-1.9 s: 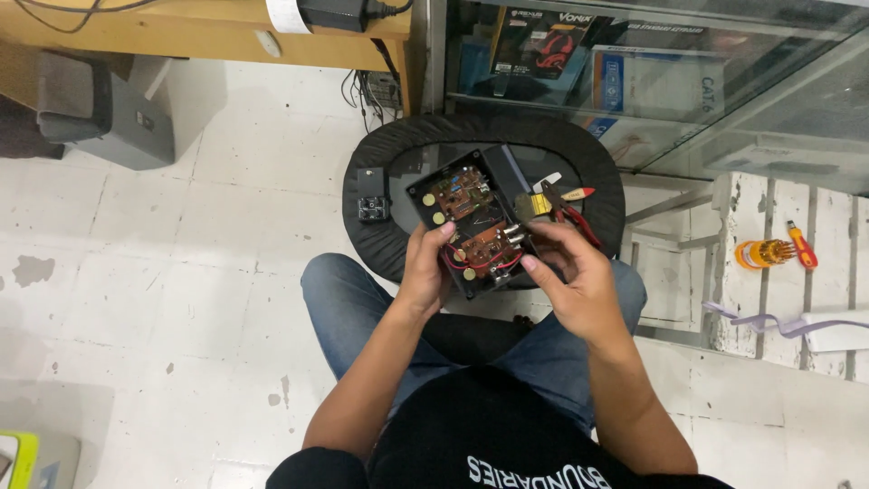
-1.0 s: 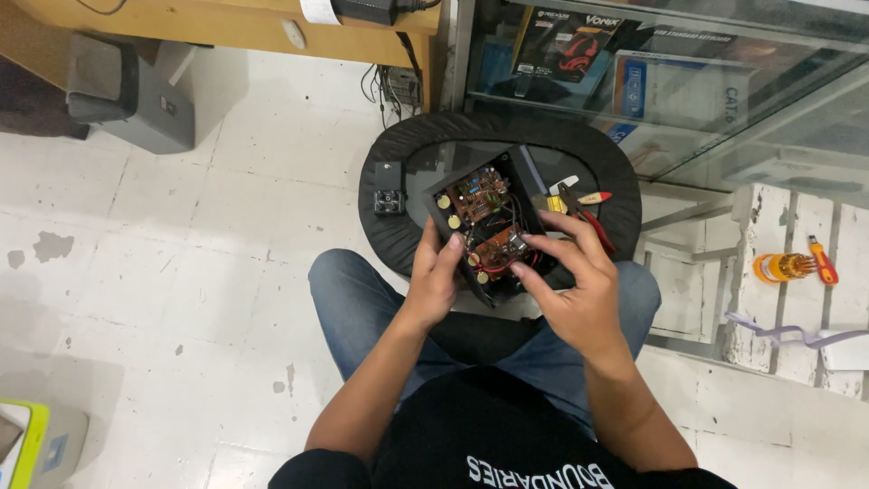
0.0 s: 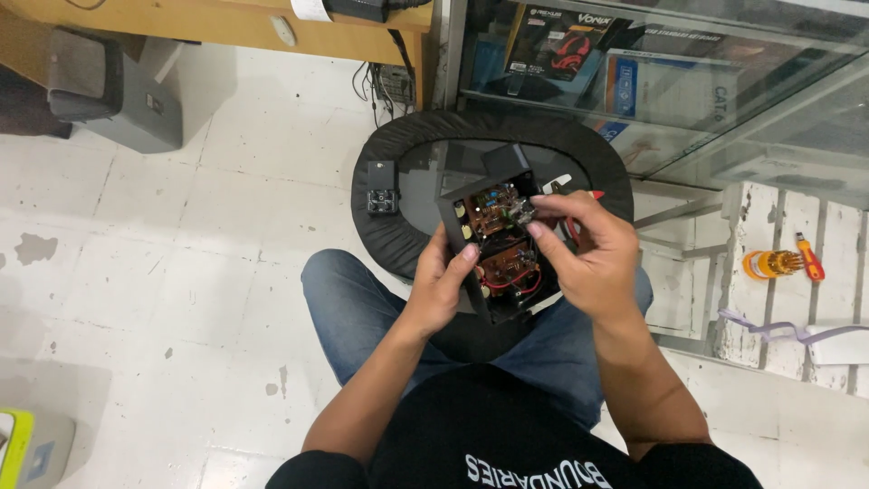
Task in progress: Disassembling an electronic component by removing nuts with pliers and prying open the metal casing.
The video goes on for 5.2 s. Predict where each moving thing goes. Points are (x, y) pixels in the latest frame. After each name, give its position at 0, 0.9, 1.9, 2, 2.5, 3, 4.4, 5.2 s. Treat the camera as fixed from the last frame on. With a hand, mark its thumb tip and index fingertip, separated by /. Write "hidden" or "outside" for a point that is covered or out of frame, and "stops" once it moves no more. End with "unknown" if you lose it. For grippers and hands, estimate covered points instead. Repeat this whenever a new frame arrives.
black effects pedal enclosure with circuit boards: (498, 247) (495, 256) (497, 238) (488, 228) (514, 227) (505, 234) (509, 247) (494, 224)
left hand: (477, 240)/(481, 219) (480, 249)/(480, 236) (458, 214)/(488, 219) (443, 210)/(474, 213) (469, 232)/(495, 231) (481, 251)/(481, 231) (494, 291)/(444, 207) (497, 271)/(427, 207)
right hand: (526, 224)/(534, 201) (514, 214)/(515, 208) (557, 232)/(548, 205) (581, 247)/(574, 218) (503, 294)/(579, 232) (502, 310)/(569, 239) (545, 269)/(562, 207) (552, 236)/(546, 229)

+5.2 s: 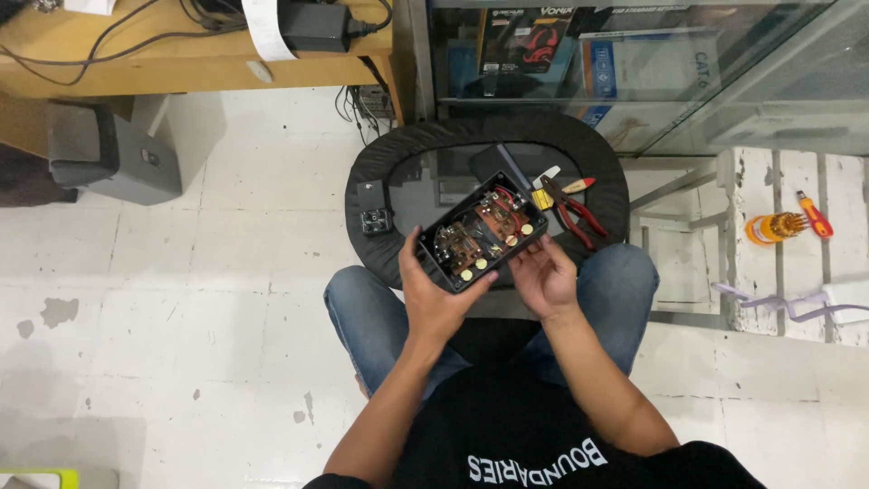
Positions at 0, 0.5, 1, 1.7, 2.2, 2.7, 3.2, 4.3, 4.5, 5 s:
black effects pedal enclosure with circuit boards: (482, 234) (498, 237) (486, 237) (484, 258) (479, 262) (463, 270) (443, 272) stops
left hand: (491, 281)/(412, 228) (504, 288)/(421, 224) (483, 275)/(433, 227) (493, 277)/(470, 245) (493, 278)/(470, 256) (453, 289)/(462, 278) (416, 259)/(452, 262) (432, 254)/(452, 257) (432, 254)/(451, 260) (435, 248)/(457, 255)
right hand: (543, 236)/(536, 230) (548, 239)/(547, 230) (532, 229)/(534, 228) (504, 233)/(508, 222) (494, 232)/(498, 220) (513, 220)/(515, 212) (504, 236)/(507, 225) (450, 249)/(468, 274) (449, 252)/(466, 265) (453, 249)/(470, 265)

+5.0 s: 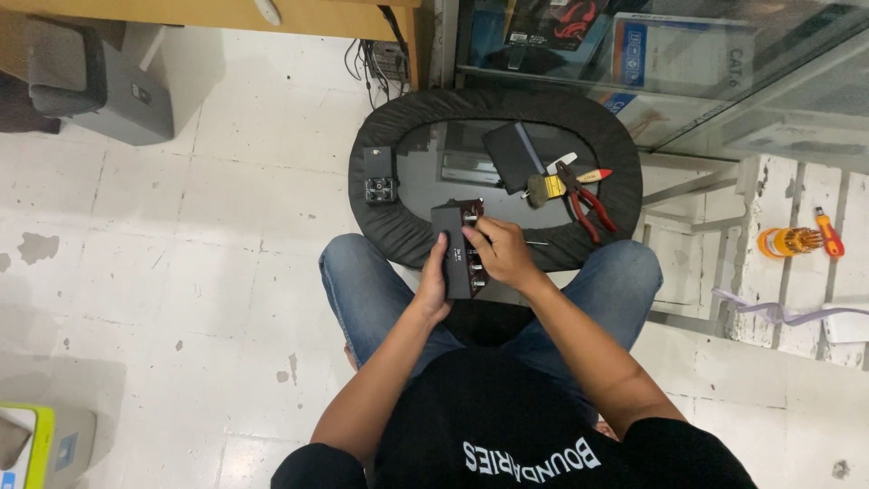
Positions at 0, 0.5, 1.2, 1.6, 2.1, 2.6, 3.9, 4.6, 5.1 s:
black effects pedal enclosure with circuit boards: (458, 250) (481, 228) (507, 230) (504, 230) (500, 229) (503, 237) (432, 240) (460, 237) (466, 237)
red-handled pliers: (581, 198) (581, 198) (581, 198) (581, 198) (581, 198) (581, 198) (581, 198) (585, 192) (582, 217)
left hand: (446, 226)/(466, 235) (502, 269)/(432, 206) (524, 282)/(446, 209) (525, 285)/(444, 213) (515, 283)/(439, 214) (515, 288)/(449, 218) (412, 263)/(426, 228) (409, 210)/(470, 212) (433, 220)/(474, 210)
right hand: (465, 229)/(480, 247) (520, 203)/(499, 223) (524, 214)/(504, 233) (529, 215)/(508, 233) (552, 215)/(525, 231) (547, 221)/(527, 243) (519, 215)/(524, 206) (580, 208)/(598, 202) (593, 255)/(612, 246)

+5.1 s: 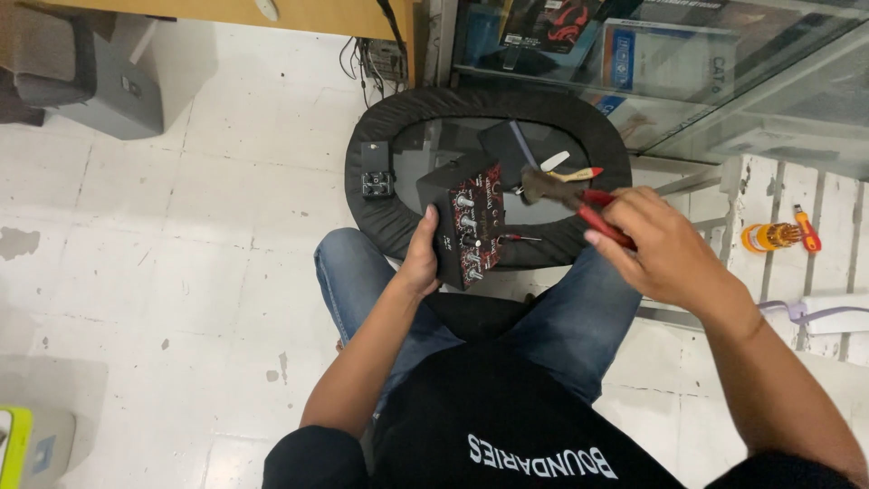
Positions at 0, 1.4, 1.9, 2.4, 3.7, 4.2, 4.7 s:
black effects pedal enclosure with circuit boards: (463, 225) (468, 223) (467, 231) (456, 220) (438, 215) (440, 224) (462, 225)
red-handled pliers: (577, 202) (557, 233) (561, 223) (559, 234) (560, 215) (561, 191) (559, 190)
left hand: (432, 208)/(471, 200) (461, 233)/(468, 202) (456, 231)/(463, 203) (439, 226)/(441, 197) (417, 218)/(421, 187) (396, 206)/(448, 208) (437, 207)/(468, 211)
right hand: (588, 239)/(606, 231) (571, 269)/(606, 262) (575, 222)/(620, 241) (583, 269)/(604, 258) (566, 243)/(600, 238) (559, 220)/(570, 210) (480, 227)/(486, 211)

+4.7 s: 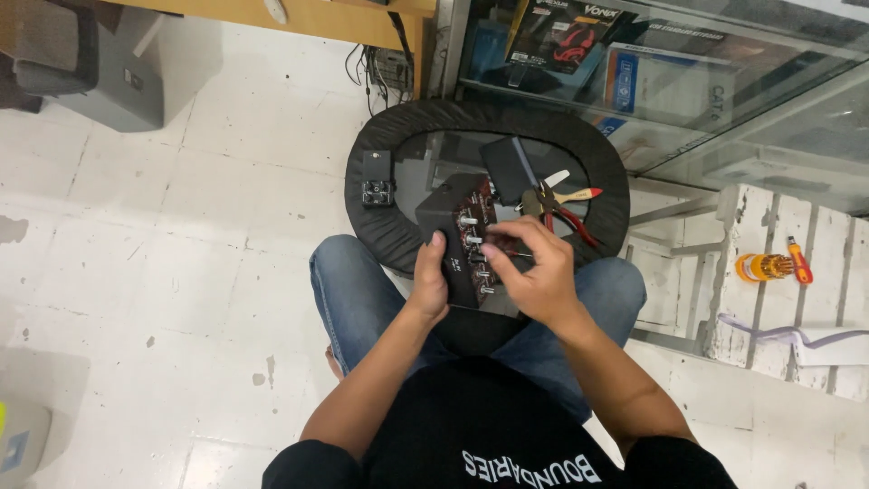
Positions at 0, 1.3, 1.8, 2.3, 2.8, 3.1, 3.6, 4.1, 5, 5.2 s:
black effects pedal enclosure with circuit boards: (462, 242) (459, 244) (447, 242) (441, 243) (436, 244) (435, 246) (438, 241) (437, 238) (411, 242) (422, 245)
small metal nut: hidden (477, 234) (466, 231) (460, 232) (454, 231) (452, 232) (457, 228) (478, 215) hidden hidden
left hand: (438, 223)/(469, 228) (459, 233)/(449, 220) (446, 230)/(447, 220) (441, 230)/(441, 221) (435, 228)/(435, 220) (435, 230)/(435, 225) (441, 228)/(438, 230) (435, 218)/(431, 210) (399, 220)/(404, 216) (412, 223)/(416, 219)
right hand: (481, 246)/(488, 230) (476, 233)/(484, 217) (464, 233)/(482, 204) (457, 235)/(473, 208) (451, 234)/(466, 208) (452, 234)/(464, 211) (456, 230)/(467, 211) (476, 222)/(496, 193) (505, 211)/(504, 204) (503, 211)/(503, 206)

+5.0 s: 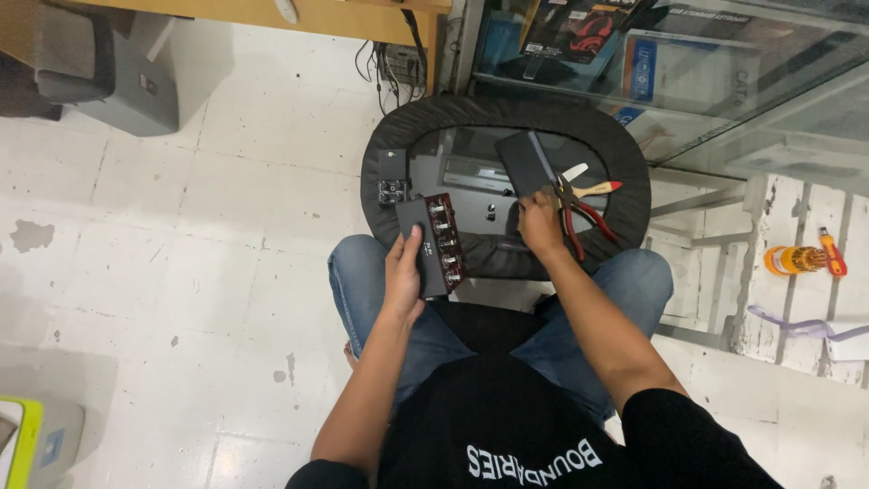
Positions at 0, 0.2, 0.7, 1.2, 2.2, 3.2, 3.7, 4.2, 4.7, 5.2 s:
black effects pedal enclosure with circuit boards: (432, 246) (443, 248) (449, 253) (458, 257) (464, 250) (469, 247) (469, 249) (468, 247) (456, 251) (465, 243)
small metal nut: hidden hidden hidden (472, 219) (484, 223) (489, 220) (491, 221) (498, 218) hidden hidden
left hand: (420, 224)/(424, 220) (433, 227)/(435, 222) (437, 232)/(439, 227) (451, 237)/(449, 219) (461, 239)/(462, 222) (468, 236)/(472, 224) (469, 235)/(474, 224) (466, 233)/(470, 219) (450, 233)/(448, 218) (450, 226)/(453, 213)
right hand: (522, 209)/(521, 202) (520, 209)/(520, 204) (523, 190)/(526, 186) (474, 222)/(476, 206) (484, 228)/(485, 215) (486, 226)/(496, 207) (485, 226)/(498, 206) (493, 226)/(508, 202) (528, 194)/(536, 179) (514, 199)/(515, 195)

